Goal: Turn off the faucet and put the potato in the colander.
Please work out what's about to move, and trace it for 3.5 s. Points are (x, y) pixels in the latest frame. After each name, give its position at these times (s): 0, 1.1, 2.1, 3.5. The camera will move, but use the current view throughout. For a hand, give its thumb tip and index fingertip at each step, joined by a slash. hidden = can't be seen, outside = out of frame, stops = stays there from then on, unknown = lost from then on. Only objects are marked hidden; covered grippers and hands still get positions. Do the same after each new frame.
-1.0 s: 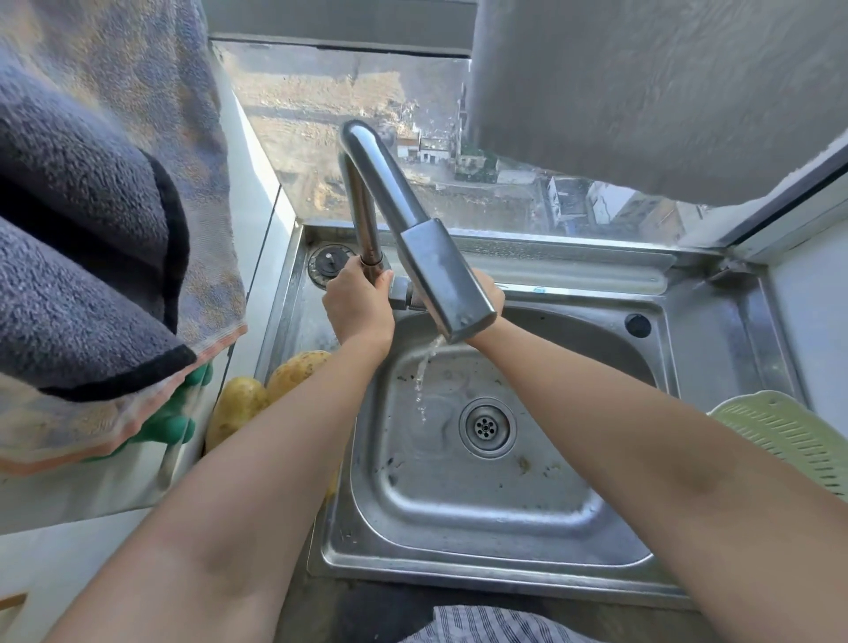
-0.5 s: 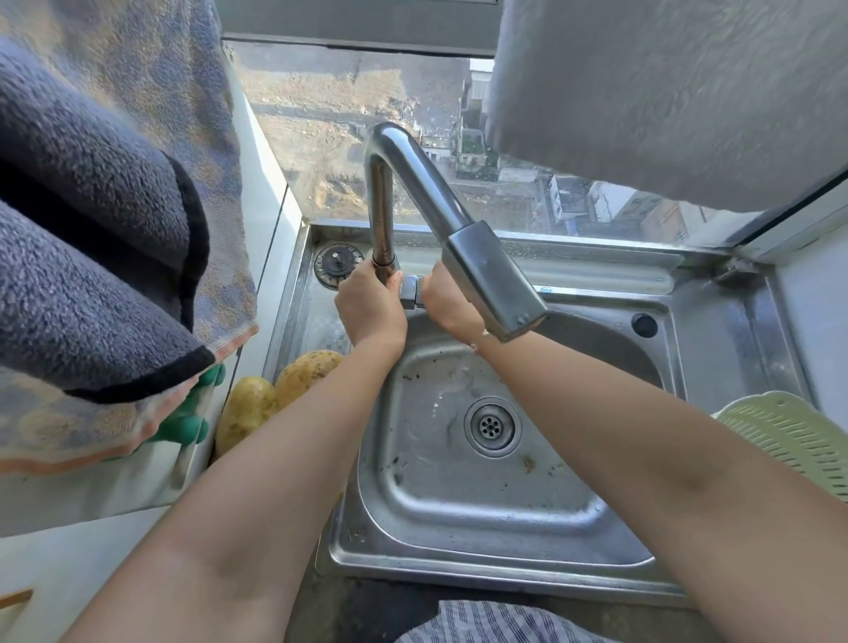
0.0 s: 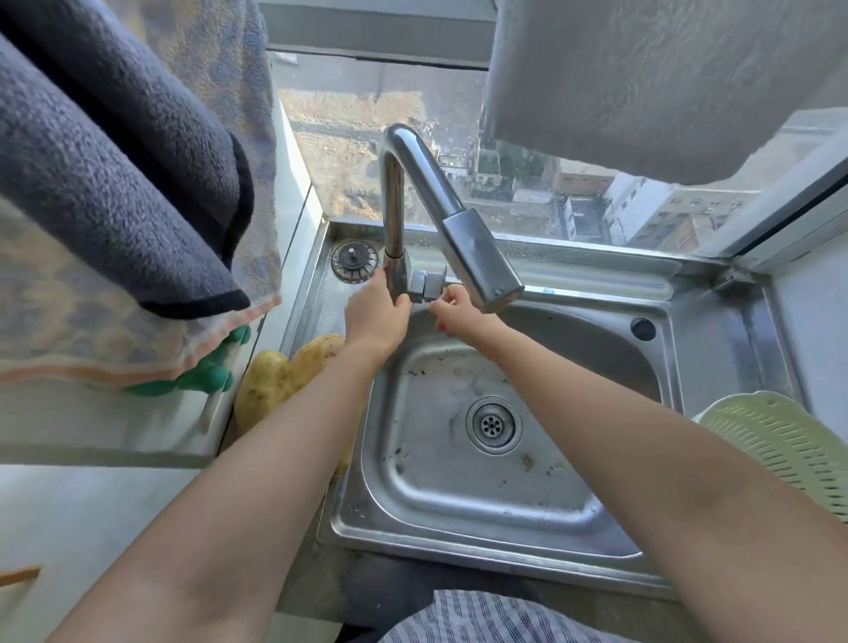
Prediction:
small yellow potato: (262, 388) (266, 389) (559, 353) (709, 457)
large brown potato: (318, 362) (334, 393) (613, 410) (769, 492)
left hand: (399, 296)/(393, 284) (285, 395)/(253, 423) (580, 377)/(551, 389) (728, 503)/(680, 438)
right hand: (432, 310)/(434, 307) (280, 407)/(338, 403) (618, 411)/(627, 406) (755, 481)/outside

